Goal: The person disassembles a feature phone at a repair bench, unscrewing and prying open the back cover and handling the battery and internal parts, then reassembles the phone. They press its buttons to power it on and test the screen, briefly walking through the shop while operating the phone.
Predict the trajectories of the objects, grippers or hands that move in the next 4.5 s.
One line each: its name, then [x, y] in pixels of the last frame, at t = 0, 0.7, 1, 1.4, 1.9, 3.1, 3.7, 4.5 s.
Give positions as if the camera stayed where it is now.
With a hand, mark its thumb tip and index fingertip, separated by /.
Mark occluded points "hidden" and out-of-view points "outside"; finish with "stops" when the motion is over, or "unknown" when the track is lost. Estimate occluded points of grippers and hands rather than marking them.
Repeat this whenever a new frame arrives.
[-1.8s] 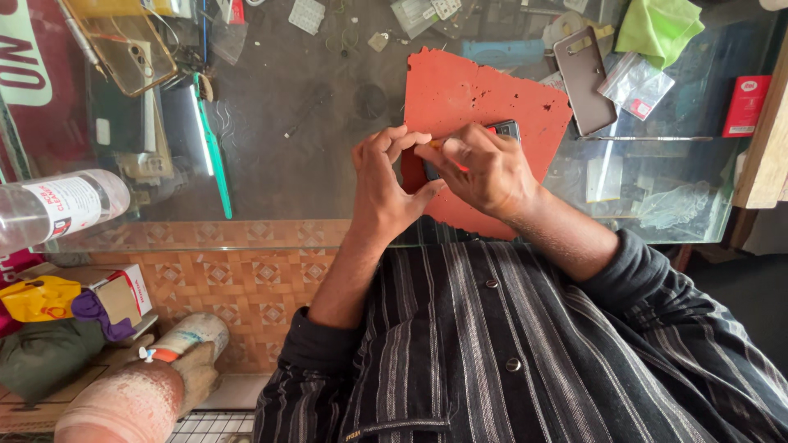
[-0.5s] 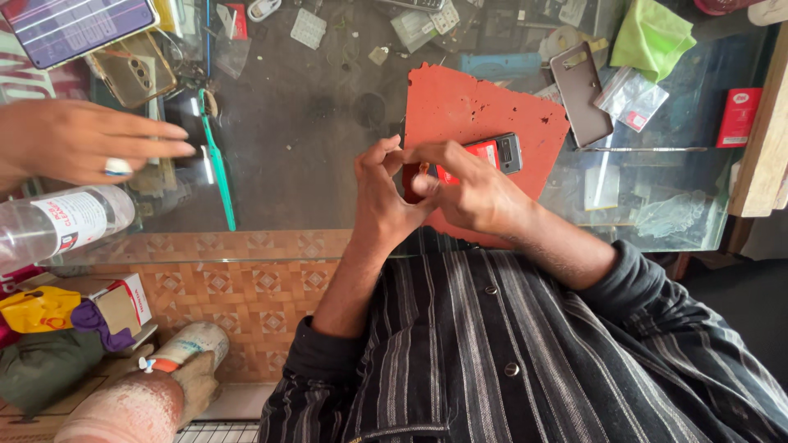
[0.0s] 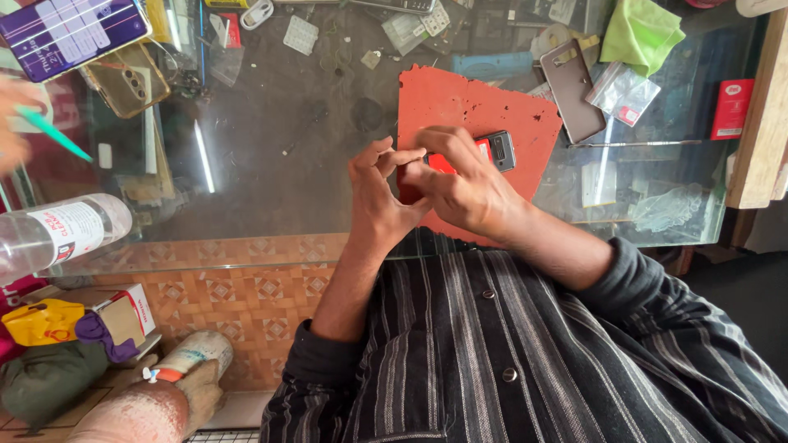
black feature phone: [468, 159] [462, 145] [449, 135] [468, 108] [497, 104] [504, 86] [535, 55] [535, 55]
red phone battery: [451, 160] [464, 138] [455, 124] [476, 99] [518, 91] [529, 89] [657, 48] [657, 48]
orange screwdriver: hidden hidden hidden hidden [552, 65] [519, 103] [620, 74] [663, 82]
left hand: [435, 192]/[392, 142] [434, 176]/[383, 130] [422, 167]/[368, 119] [422, 140]/[387, 99] [481, 142]/[466, 82] [483, 142]/[487, 71] outside/[597, 1] outside
right hand: [429, 179]/[411, 167] [417, 166]/[406, 149] [414, 166]/[389, 145] [417, 143]/[407, 125] [528, 96]/[535, 60] [496, 136]/[515, 104] [599, 88]/[606, 68] [626, 101]/[631, 88]

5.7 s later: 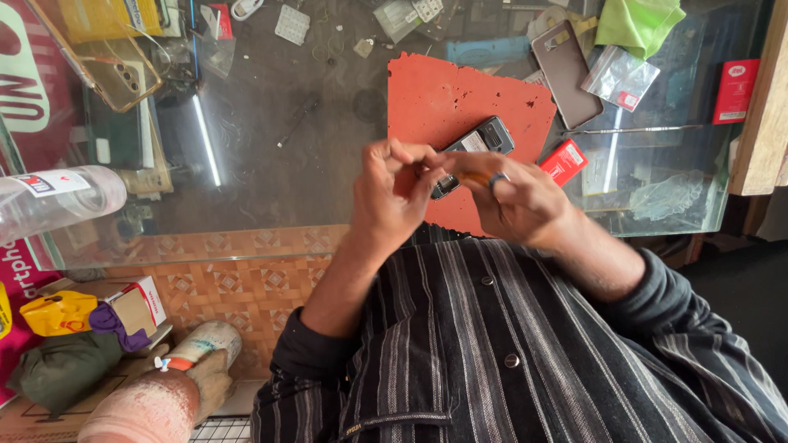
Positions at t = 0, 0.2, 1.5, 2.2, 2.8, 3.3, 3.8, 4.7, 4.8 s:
black feature phone: [469, 153] [467, 157] [469, 165] [485, 174] [493, 182] [495, 177] [496, 158] [522, 132] [522, 129]
orange screwdriver: [478, 177] [462, 151] [470, 154] [478, 170] [475, 184] hidden hidden [609, 25] [607, 23]
left hand: [441, 169]/[406, 151] [421, 161]/[404, 140] [471, 194]/[430, 152] [477, 200]/[441, 163] [478, 209]/[441, 171] [478, 205]/[441, 169] [472, 187]/[443, 151] [493, 155]/[481, 112] [495, 154]/[481, 111]
right hand: [466, 174]/[498, 176] [458, 156]/[479, 154] [464, 165]/[488, 153] [469, 176]/[489, 168] [477, 192]/[474, 191] [489, 181]/[475, 177] [477, 158]/[467, 151] [594, 17]/[606, 10] [594, 18]/[609, 12]

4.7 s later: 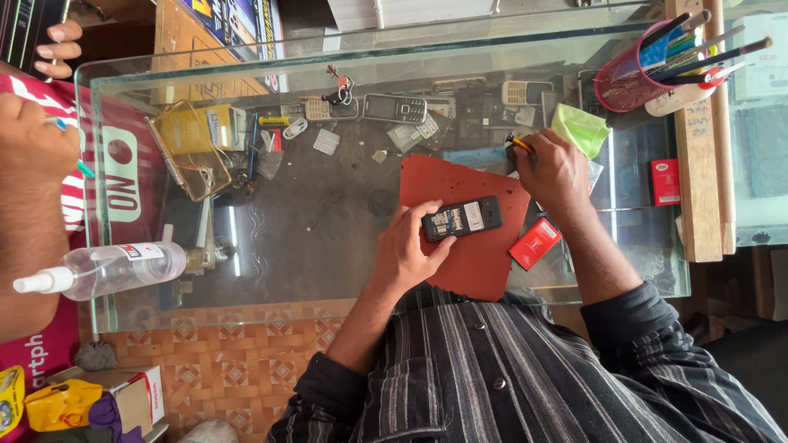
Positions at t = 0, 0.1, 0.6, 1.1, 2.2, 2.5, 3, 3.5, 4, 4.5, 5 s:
black feature phone: [462, 219] [462, 217] [466, 203] [466, 203] [466, 203] [473, 195] [466, 193] [464, 192] [463, 192] [469, 190] [474, 184]
orange screwdriver: [522, 145] [521, 144] [502, 163] [466, 209] [489, 221] [484, 206] [472, 205] [468, 207] [467, 203] stops
left hand: [450, 239]/[434, 205] [451, 238]/[434, 204] [451, 225]/[445, 217] [453, 235]/[453, 227] [467, 236]/[462, 232] [464, 229]/[463, 214] [453, 226]/[457, 211] [456, 221]/[456, 211] [456, 221]/[453, 200] [459, 216]/[444, 175] [464, 211]/[447, 170]
right hand: [510, 140]/[518, 136] [510, 140]/[521, 137] [496, 169]/[503, 159] [477, 223]/[478, 216] [488, 230]/[516, 218] [482, 210]/[499, 200] [470, 210]/[482, 197] [470, 215]/[482, 200] [460, 214]/[481, 189] [464, 215]/[479, 191] [467, 213]/[477, 190]

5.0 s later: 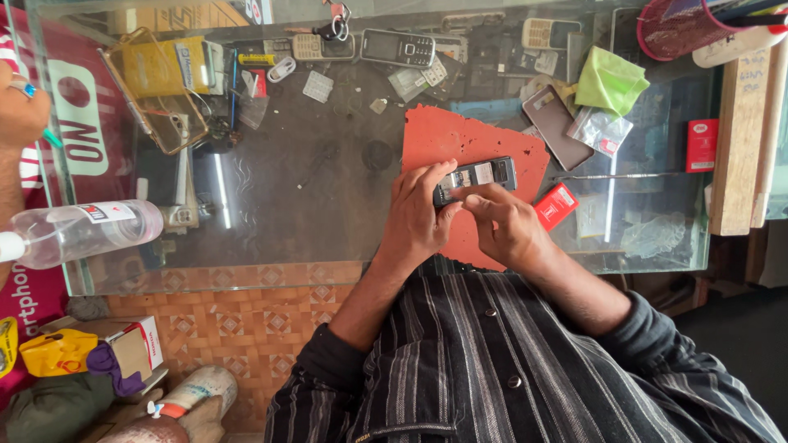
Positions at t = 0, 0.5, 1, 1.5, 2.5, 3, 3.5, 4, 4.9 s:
black feature phone: [474, 180] [467, 176] [469, 175] [458, 161] [429, 187] stops
orange screwdriver: [465, 201] [454, 196] [460, 203] [511, 188] [631, 153] stops
small clear plastic bag: [600, 130] [600, 130] [600, 130] [600, 130] [499, 179] [472, 223] [474, 230] [467, 235] [457, 218]
red and white SIM card: [607, 146] [607, 146] [607, 146] hidden hidden [461, 241] [469, 246] hidden hidden
left hand: [462, 202]/[446, 163] [453, 197]/[436, 158] [452, 198]/[440, 157] [458, 194]/[453, 171] [485, 231]/[467, 165] [456, 213]/[461, 208] [449, 230]/[454, 218] [452, 247]/[447, 236] [410, 230]/[406, 220]
right hand: [464, 206]/[477, 191] [451, 206]/[470, 193] [465, 207]/[461, 194] [599, 119]/[622, 89] [531, 161]/[531, 155] [477, 226]/[482, 205] [482, 211]/[472, 210] [457, 254]/[473, 231] [463, 246]/[468, 238]

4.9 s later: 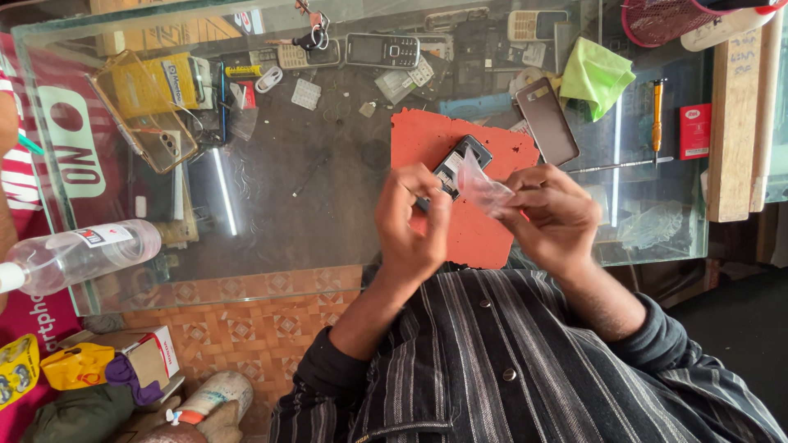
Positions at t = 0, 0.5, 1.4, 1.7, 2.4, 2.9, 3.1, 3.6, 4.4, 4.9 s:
black feature phone: [453, 172] [453, 172] [453, 172] [436, 159] [423, 158] [429, 160] [434, 160] [442, 158] [450, 161] [461, 166]
small clear plastic bag: [481, 187] [475, 203] [553, 289] hidden hidden hidden hidden hidden hidden hidden
red and white SIM card: hidden [461, 216] hidden hidden hidden [481, 220] [460, 212] [454, 186] [453, 185] [449, 191]
left hand: [444, 192]/[438, 183] [442, 195]/[442, 203] [447, 209]/[435, 212] [456, 189]/[417, 143] [436, 177]/[428, 154] [372, 176]/[428, 136] [377, 174]/[432, 137] [389, 171]/[444, 139] [399, 164]/[457, 144] [407, 172]/[458, 143]
right hand: [495, 208]/[500, 198] [513, 195]/[502, 185] [557, 282]/[553, 289] [527, 207]/[527, 202] [542, 275]/[538, 269] [501, 226]/[482, 210] [482, 217]/[472, 205] [471, 208]/[459, 190] [476, 213]/[460, 192] [466, 216]/[458, 188]

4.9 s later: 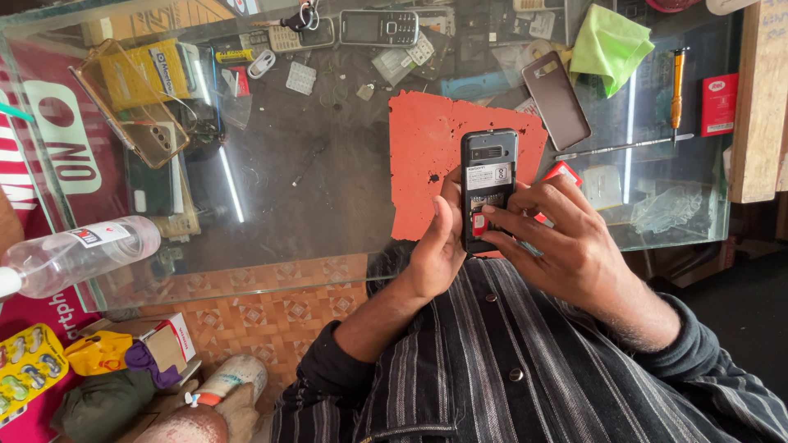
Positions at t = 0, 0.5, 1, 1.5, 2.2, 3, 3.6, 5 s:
black feature phone: [489, 190] [493, 191] [494, 189] [497, 189] [458, 169] [485, 168] [491, 168] [466, 144]
red phone battery: [558, 180] [558, 180] [558, 180] [558, 180] [551, 177] [520, 169] [489, 177] hidden
red and white SIM card: [479, 224] [480, 221] [481, 221] [483, 216] [448, 177] [473, 181] hidden hidden
left hand: [430, 198]/[483, 159] [438, 201]/[492, 161] [440, 201]/[491, 160] [447, 200]/[495, 159] [452, 175]/[466, 148] [449, 159]/[501, 191] [451, 157]/[504, 173] [478, 160]/[468, 114]
right hand: [494, 241]/[487, 214] [491, 243]/[484, 211] [490, 240]/[485, 211] [490, 238]/[488, 211] [570, 179]/[583, 152] [539, 176]/[536, 148] [504, 182]/[506, 153] unknown

